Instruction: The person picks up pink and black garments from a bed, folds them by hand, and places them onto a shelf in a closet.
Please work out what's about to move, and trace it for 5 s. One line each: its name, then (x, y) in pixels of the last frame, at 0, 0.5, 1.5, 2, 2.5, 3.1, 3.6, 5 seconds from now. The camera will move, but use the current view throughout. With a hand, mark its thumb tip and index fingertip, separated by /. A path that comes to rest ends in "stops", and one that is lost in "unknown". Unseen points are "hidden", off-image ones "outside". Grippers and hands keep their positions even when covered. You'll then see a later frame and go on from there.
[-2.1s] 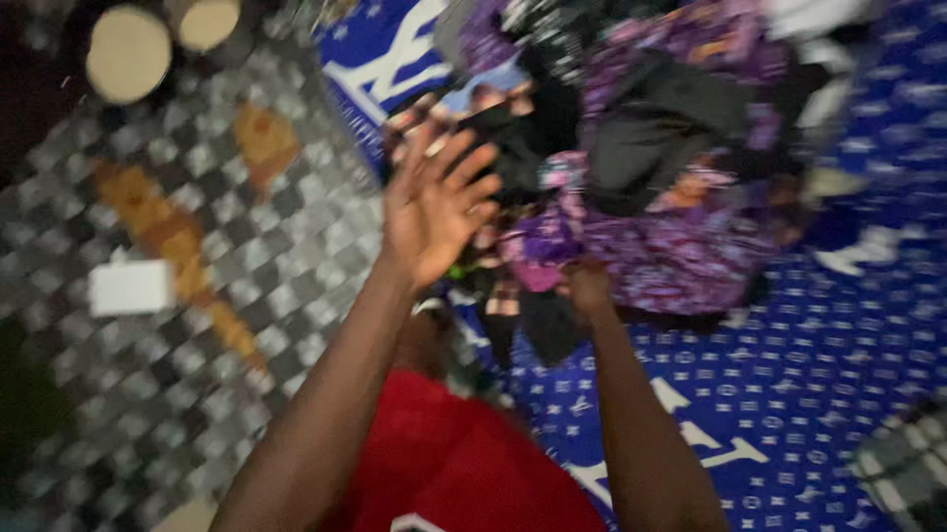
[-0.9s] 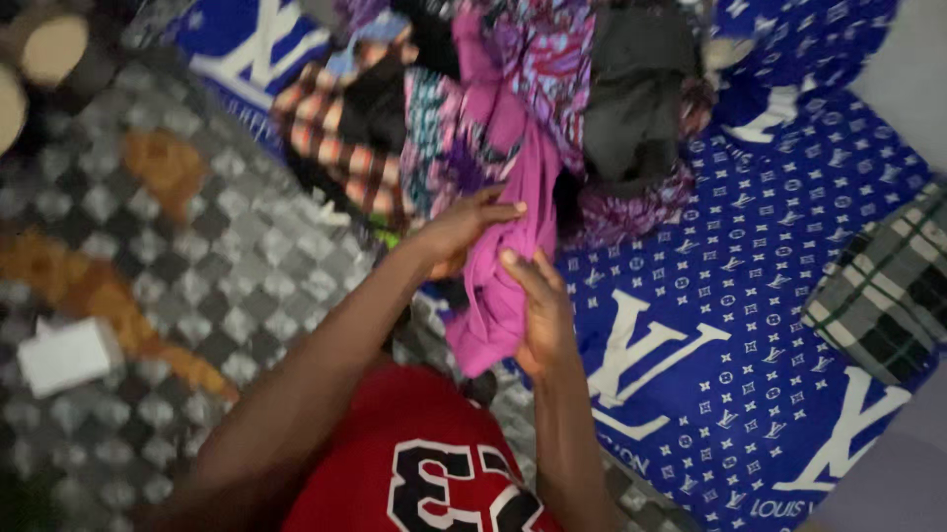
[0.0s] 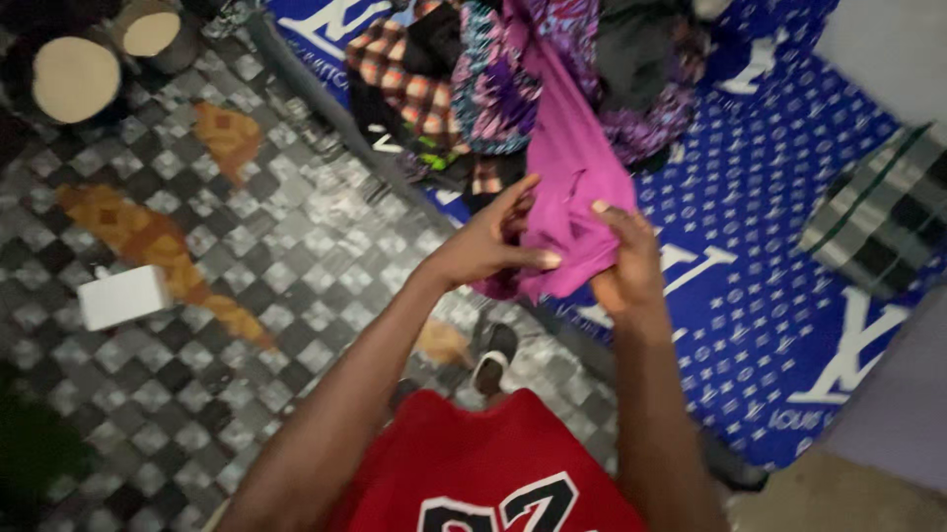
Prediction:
pink trousers: (574, 192) (541, 246) (601, 243) (803, 222) outside (840, 275) (718, 236) outside
left hand: (552, 264)/(538, 174) (520, 309)/(516, 210) (590, 342)/(576, 203) (717, 260)/(722, 216) outside (758, 115)/(794, 71) (803, 98)/(788, 97) outside
right hand: (600, 207)/(592, 197) (571, 249)/(553, 221) (665, 236)/(650, 221) outside outside outside (857, 300)/(893, 293) outside

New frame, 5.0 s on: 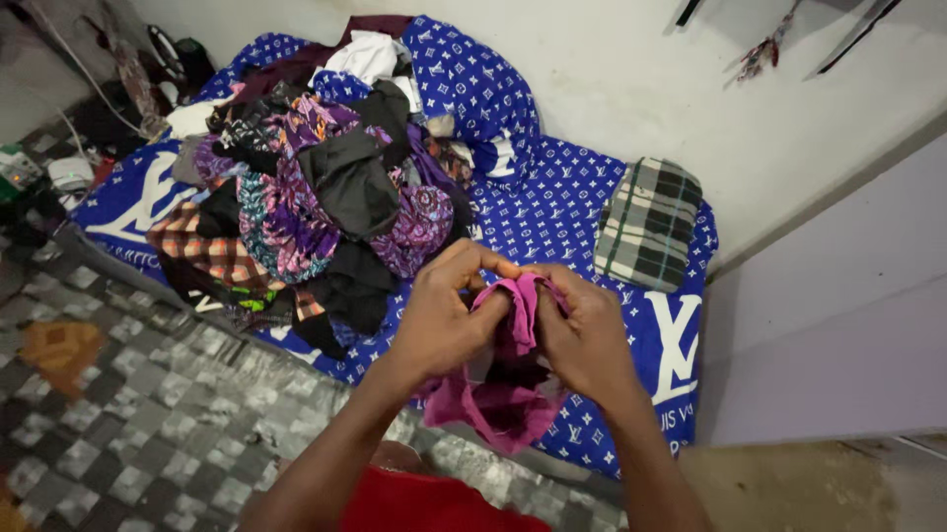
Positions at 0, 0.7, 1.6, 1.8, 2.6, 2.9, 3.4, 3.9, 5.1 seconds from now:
pink trousers: (506, 362) (523, 341) (639, 309) (627, 310) (556, 345) (541, 259) (575, 246) (587, 267) (577, 258)
left hand: (507, 290)/(511, 272) (519, 272)/(514, 249) (482, 227)/(481, 213) (498, 208)/(502, 196) (464, 252)/(487, 261) (502, 167)/(497, 185) (511, 309)/(513, 306) (530, 326)/(526, 322) (527, 334)/(534, 343)
right hand: (538, 287)/(522, 270) (561, 321)/(566, 285) (855, 302)/(900, 283) (877, 274)/(877, 270) (689, 371)/(674, 365) (704, 217)/(682, 234) (580, 341)/(583, 346) (585, 350)/(580, 349) (537, 393)/(533, 391)

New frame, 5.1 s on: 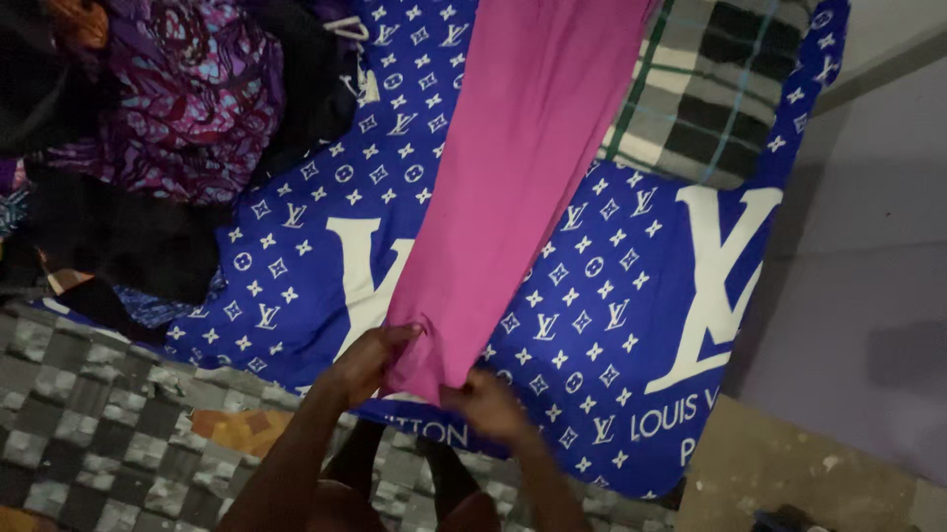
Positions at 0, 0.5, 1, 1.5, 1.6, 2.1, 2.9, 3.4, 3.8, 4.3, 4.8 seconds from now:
pink trousers: (518, 170) (491, 184) (443, 226) (430, 233) (433, 239) (454, 207) (520, 137) (539, 93) (522, 108) (509, 126) (500, 163)
left hand: (414, 319)/(433, 325) (396, 375)/(401, 341) (352, 359)/(357, 358) (344, 374)/(345, 378) (336, 382)/(336, 384) (314, 378)/(315, 374) (504, 31)/(494, 57) outside outside (438, 164)/(440, 181) (430, 178)/(426, 175)
right hand: (438, 395)/(436, 386) (454, 352)/(470, 333) (397, 379)/(428, 365) (419, 399)/(415, 401) (419, 411)/(405, 423) (428, 416)/(423, 406) (600, 99)/(608, 101) (635, 27)/(639, 31) (643, 12)/(649, 8) (534, 189)/(549, 186) (545, 194)/(557, 195)

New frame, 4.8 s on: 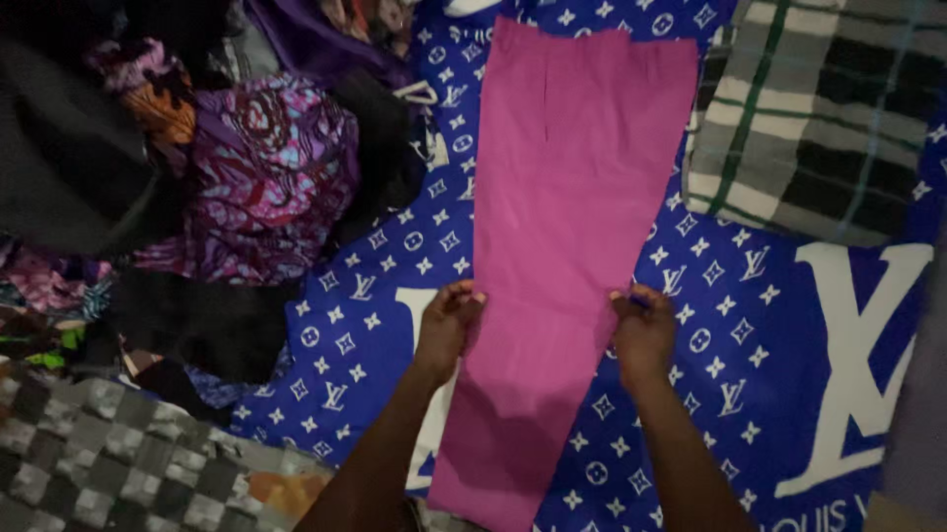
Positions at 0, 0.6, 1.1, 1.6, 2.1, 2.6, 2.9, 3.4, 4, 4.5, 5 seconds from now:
pink trousers: (550, 266) (569, 260) (577, 266) (547, 288) (495, 358) (422, 479) (407, 510) (411, 514) (511, 371) (522, 339) (486, 355)
left hand: (476, 299)/(472, 291) (491, 299)/(495, 297) (511, 336)/(501, 337) (478, 466)/(488, 461) outside outside outside outside (481, 245)/(501, 240) (515, 276)/(497, 246) (416, 437)/(399, 418)
right hand: (609, 293)/(623, 289) (645, 289)/(646, 288) (617, 329)/(654, 301) (544, 463)/(536, 460) outside outside outside outside (578, 262)/(567, 245) (573, 255)/(588, 240) (511, 467)/(527, 450)

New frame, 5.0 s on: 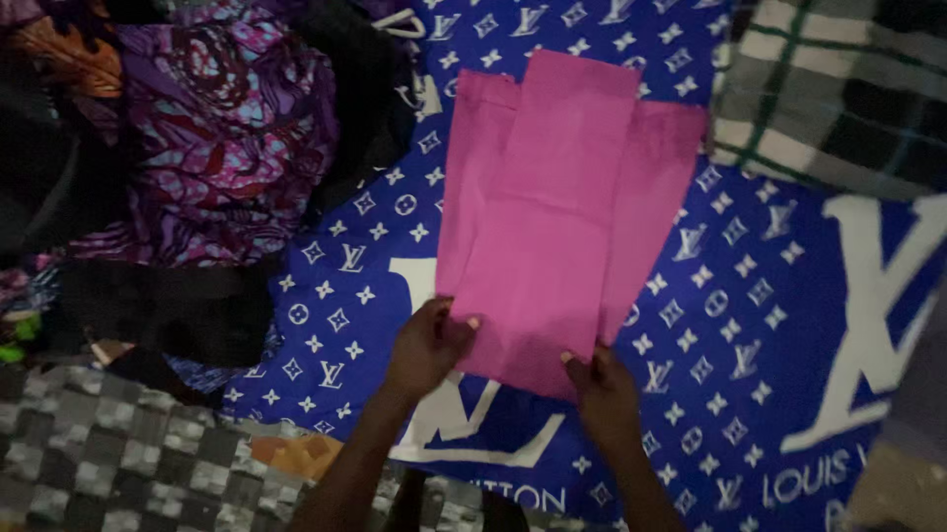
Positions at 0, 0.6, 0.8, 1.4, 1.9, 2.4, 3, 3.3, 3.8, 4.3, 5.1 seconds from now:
pink trousers: (550, 236) (498, 286) (491, 327) (489, 309) (513, 286) (506, 304) (520, 342) (527, 343) (532, 401) (544, 339) (538, 333)
left hand: (474, 323)/(450, 306) (399, 427)/(391, 420) (383, 459)/(383, 456) (488, 272)/(487, 223) (483, 223)/(475, 172) (434, 352)/(403, 317) (444, 470)/(445, 453) (436, 479)/(430, 491) (427, 489)/(452, 473) (502, 322)/(506, 286) (446, 375)/(428, 364)
right hand: (573, 358)/(588, 342) (520, 456)/(525, 454) (521, 513)/(531, 487) (494, 275)/(510, 245) (582, 205)/(608, 165) (551, 373)/(594, 360) (525, 487)/(531, 468) (523, 511)/(524, 488) (585, 516)/(572, 496) (601, 323)/(605, 301) (601, 438)/(637, 417)

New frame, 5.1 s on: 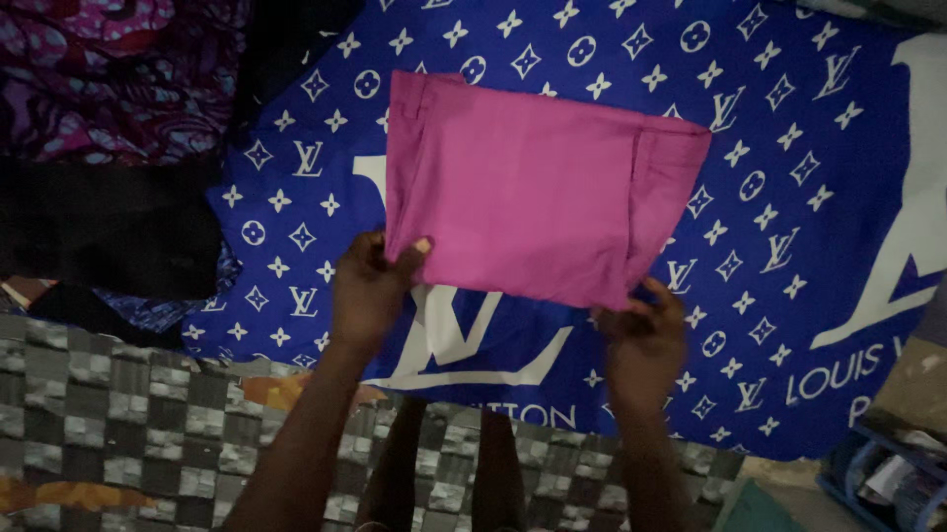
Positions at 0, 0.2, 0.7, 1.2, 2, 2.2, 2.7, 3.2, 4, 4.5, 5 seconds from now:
pink trousers: (533, 192) (521, 190) (502, 183) (501, 189) hidden hidden hidden hidden hidden hidden hidden
left hand: (427, 242)/(404, 240) (398, 232)/(382, 227) (384, 225)/(364, 209) (405, 162)/(391, 158) outside unknown
right hand: (608, 312)/(647, 285) (653, 321)/(682, 294) (601, 311)/(627, 291) (569, 226)/(591, 204) unknown

